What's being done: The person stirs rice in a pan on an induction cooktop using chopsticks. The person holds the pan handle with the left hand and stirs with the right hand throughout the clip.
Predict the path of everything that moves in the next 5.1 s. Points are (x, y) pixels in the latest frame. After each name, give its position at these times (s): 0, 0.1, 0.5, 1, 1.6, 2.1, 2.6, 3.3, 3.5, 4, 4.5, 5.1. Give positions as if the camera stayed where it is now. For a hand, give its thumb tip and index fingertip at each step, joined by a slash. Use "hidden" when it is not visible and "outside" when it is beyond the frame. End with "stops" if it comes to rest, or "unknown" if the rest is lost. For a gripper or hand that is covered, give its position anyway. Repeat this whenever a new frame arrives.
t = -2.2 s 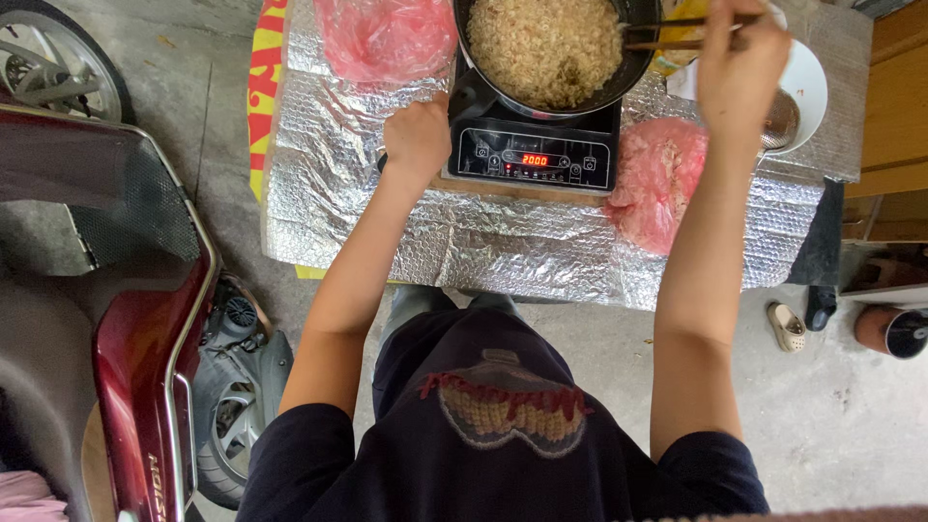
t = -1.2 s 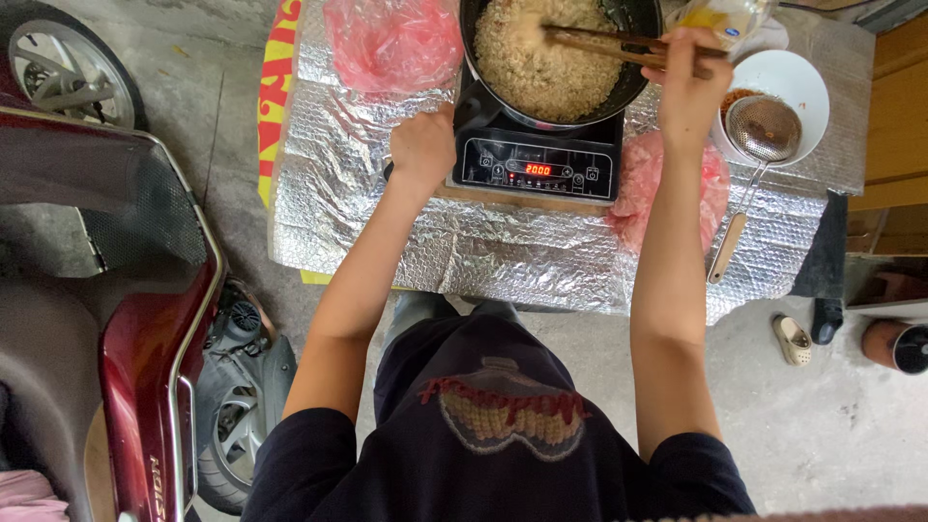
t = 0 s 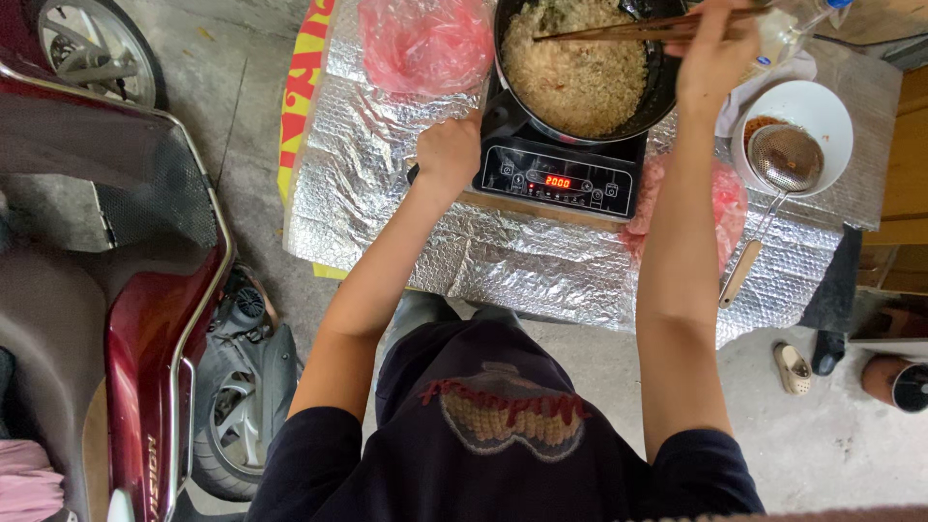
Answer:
black frying pan with rice: (589, 55) (590, 55) (590, 55) (595, 55) (589, 59) (590, 59) (592, 50) (594, 53) (594, 54) (605, 62) (611, 61) (607, 53)
pair of wooden chopsticks: (645, 28) (652, 18) (627, 54) (671, 54) (626, 53) (652, 83) (667, 67) (705, 95) (667, 91) (763, 66) (688, 89) (741, 108)
right hand: outside/(699, 9) outside/(703, 6) (686, 18)/(671, 27) (716, 43)/(703, 47) (682, 25)/(663, 36) (711, 42)/(692, 60) (706, 57)/(695, 58) (741, 71)/(734, 76) (718, 77)/(699, 86) (786, 37)/(775, 49) (746, 59)/(728, 63) (774, 103)/(760, 104)

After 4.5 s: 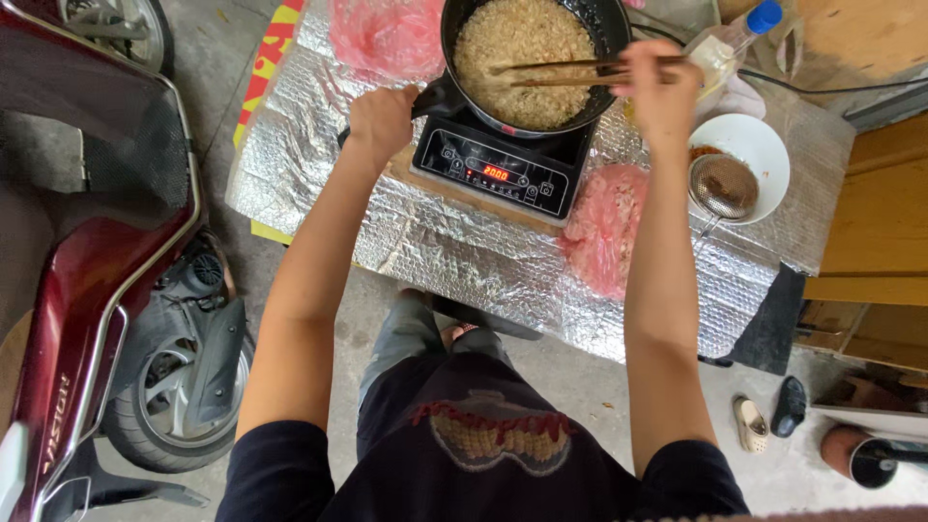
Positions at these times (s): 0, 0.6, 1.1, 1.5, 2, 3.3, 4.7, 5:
black frying pan with rice: (535, 51) (531, 42) (530, 47) (528, 46) (519, 38) (545, 67) (549, 54) (541, 61)
pair of wooden chopsticks: (592, 73) (634, 91) (533, 98) (522, 62) (520, 78) (466, 48) (493, 71) (514, 79)
left hand: (399, 109)/(409, 97) (400, 108)/(405, 100) (401, 109)/(405, 103) (398, 113)/(404, 103) (413, 125)/(407, 82) (455, 40)/(461, 31) (468, 58)/(473, 56) (497, 75)/(500, 70)
right hand: (639, 45)/(627, 51) (660, 86)/(652, 90) (561, 118)/(554, 117) (532, 94)/(534, 91) (529, 92)/(533, 93) (454, 157)/(454, 158) (573, 195)/(598, 176) (575, 198)/(597, 168)

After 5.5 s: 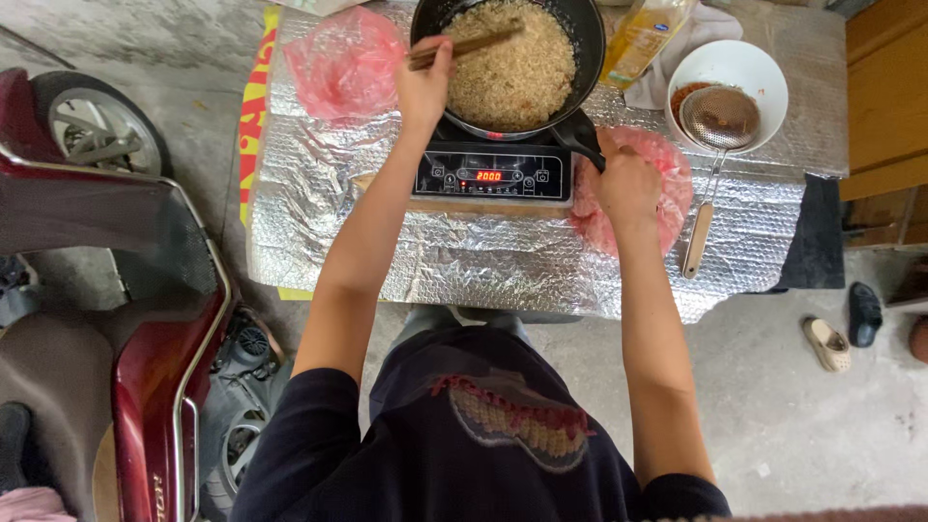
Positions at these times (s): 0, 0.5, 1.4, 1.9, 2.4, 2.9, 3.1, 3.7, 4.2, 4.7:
pair of wooden chopsticks: (464, 45) (422, 73) (454, 92) (420, 50) (521, 79) (439, 56) (449, 71) (449, 29) (482, 31) (482, 77)
left hand: (445, 45)/(449, 42) (400, 73)/(407, 71) (431, 66)/(441, 70) (428, 52)/(417, 59) (495, 66)/(502, 67) (434, 63)/(437, 59) (443, 72)/(448, 73) (444, 36)/(448, 32) (468, 19)/(472, 21) (458, 54)/(468, 56)

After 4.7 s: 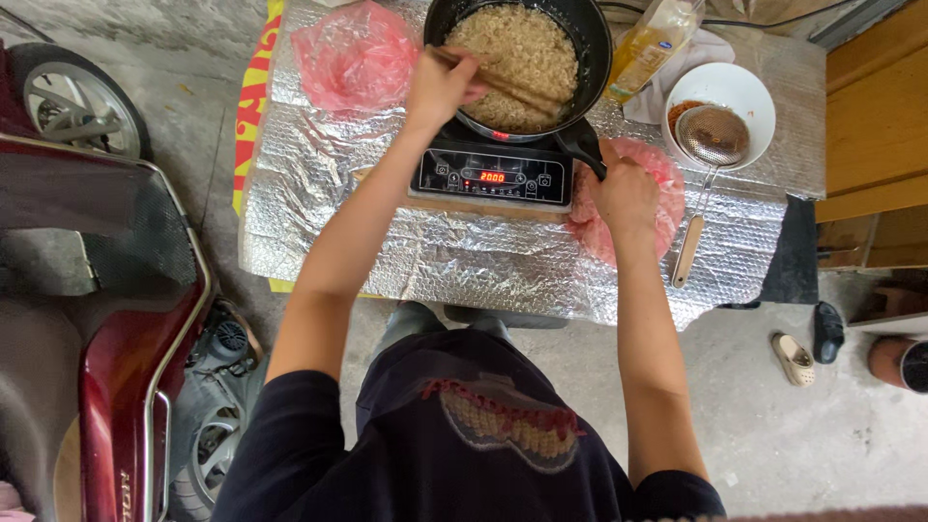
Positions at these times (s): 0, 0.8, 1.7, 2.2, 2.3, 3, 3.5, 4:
pair of wooden chopsticks: (493, 80) (466, 29) (464, 52) (478, 28) (493, 39) (421, 21) (447, 80) (419, 35)
left hand: (471, 55)/(480, 57) (467, 47)/(451, 48) (461, 40)/(463, 40) (467, 23)/(471, 21) (477, 29)/(481, 28) (414, 17)/(415, 18) (432, 65)/(442, 65) (415, 43)/(417, 43)

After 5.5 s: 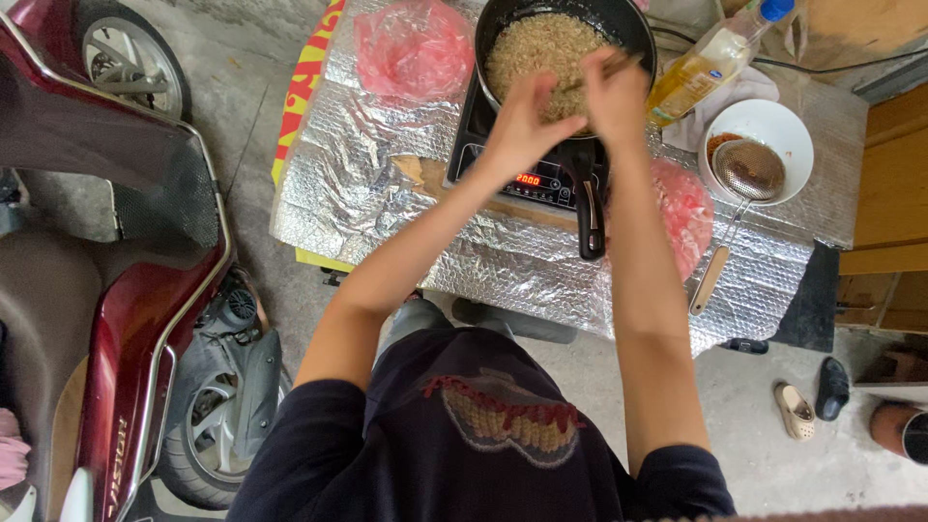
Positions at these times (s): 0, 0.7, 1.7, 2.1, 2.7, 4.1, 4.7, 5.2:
black frying pan with rice: (564, 58) (551, 56) (546, 60) (543, 62) stops
pair of wooden chopsticks: (602, 74) (629, 42) (569, 54) (578, 24) (597, 51) (634, 6) (646, 3) (676, 68)
left hand: (582, 120)/(558, 88) (526, 192)/(518, 188) (436, 140)/(424, 126) stops
right hand: (589, 58)/(588, 66) (641, 19)/(635, 32) (614, 35)/(605, 34) (607, 9)/(607, 7) (626, 9)/(618, 23) outside outside (704, 34)/(697, 39)

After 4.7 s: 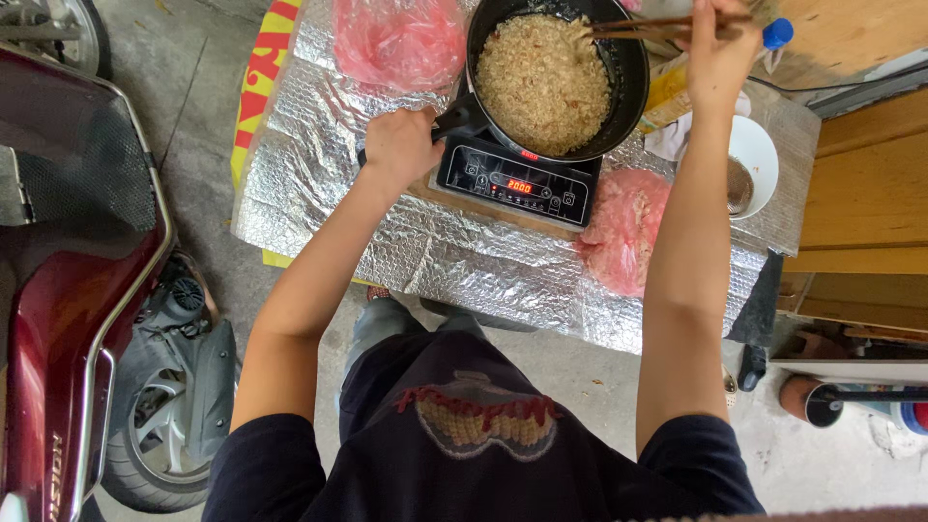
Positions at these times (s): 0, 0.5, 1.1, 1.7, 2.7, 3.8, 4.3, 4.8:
pair of wooden chopsticks: (667, 28) (696, 107) (646, 38) (650, 48) (592, 19) (590, 20) (594, 24) (569, 51)
right hand: (705, 6)/(701, 10) (730, 80)/(720, 82) (684, 30)/(679, 30) (703, 17)/(691, 23) (624, 5)/(622, 20) outside/(613, 7) (615, 10)/(616, 22) (607, 17)/(589, 40)

